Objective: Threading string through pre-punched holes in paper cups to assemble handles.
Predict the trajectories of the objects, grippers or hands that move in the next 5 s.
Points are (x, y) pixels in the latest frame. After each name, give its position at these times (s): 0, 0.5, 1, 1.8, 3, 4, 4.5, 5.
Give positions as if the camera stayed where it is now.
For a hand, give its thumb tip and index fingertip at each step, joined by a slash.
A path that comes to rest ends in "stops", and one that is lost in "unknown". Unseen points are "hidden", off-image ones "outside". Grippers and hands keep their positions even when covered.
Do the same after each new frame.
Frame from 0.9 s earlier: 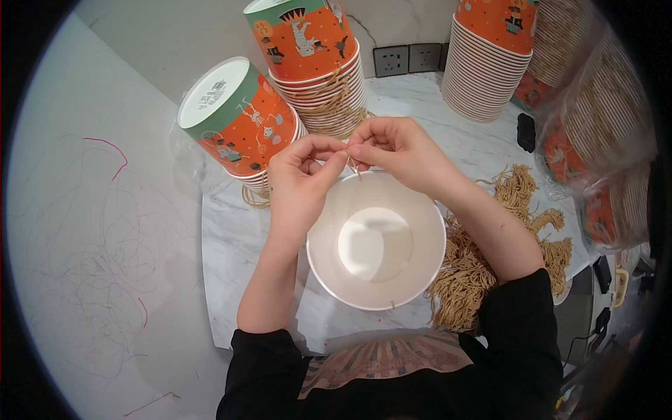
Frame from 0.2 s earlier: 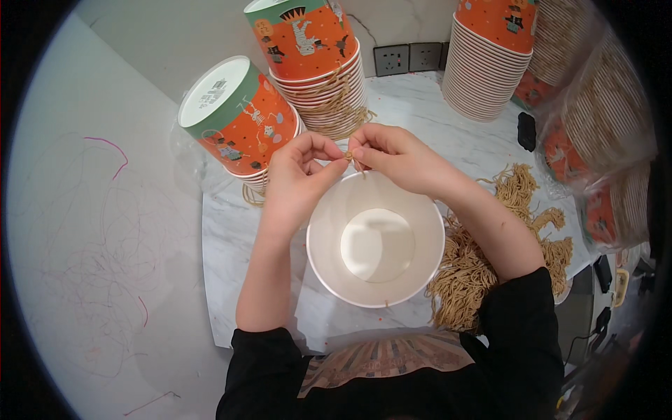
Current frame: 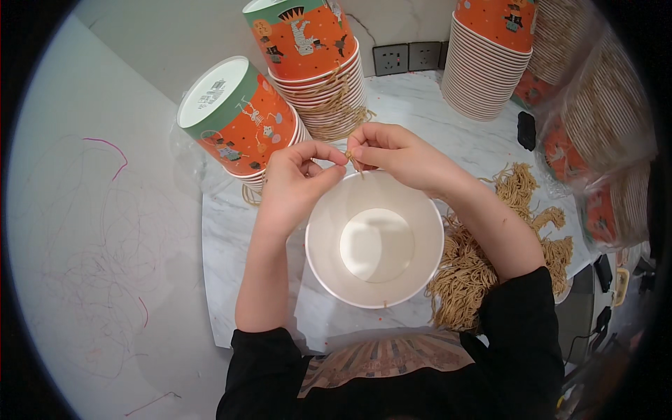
orange paper bucket with white interior: (375, 239) (372, 241) (371, 240) (374, 241) (374, 246) (375, 260) (374, 264) (373, 269)
tan twine string: (351, 157) (350, 166) (350, 165) (341, 169) (348, 166) (335, 195) (327, 203) (361, 194)
left hand: (339, 170)/(337, 162) (339, 160)/(338, 161) (338, 160)/(340, 163) (325, 169)/(327, 171) (341, 165)/(338, 157) (302, 193)/(312, 192) (298, 202)/(309, 200) (303, 208)/(312, 196)
right hand: (354, 155)/(353, 160) (352, 159)/(352, 155) (352, 160)/(355, 158) (360, 167)/(362, 164) (356, 164)/(353, 165) (357, 189)/(359, 191) (359, 194)/(356, 201) (381, 199)/(355, 197)

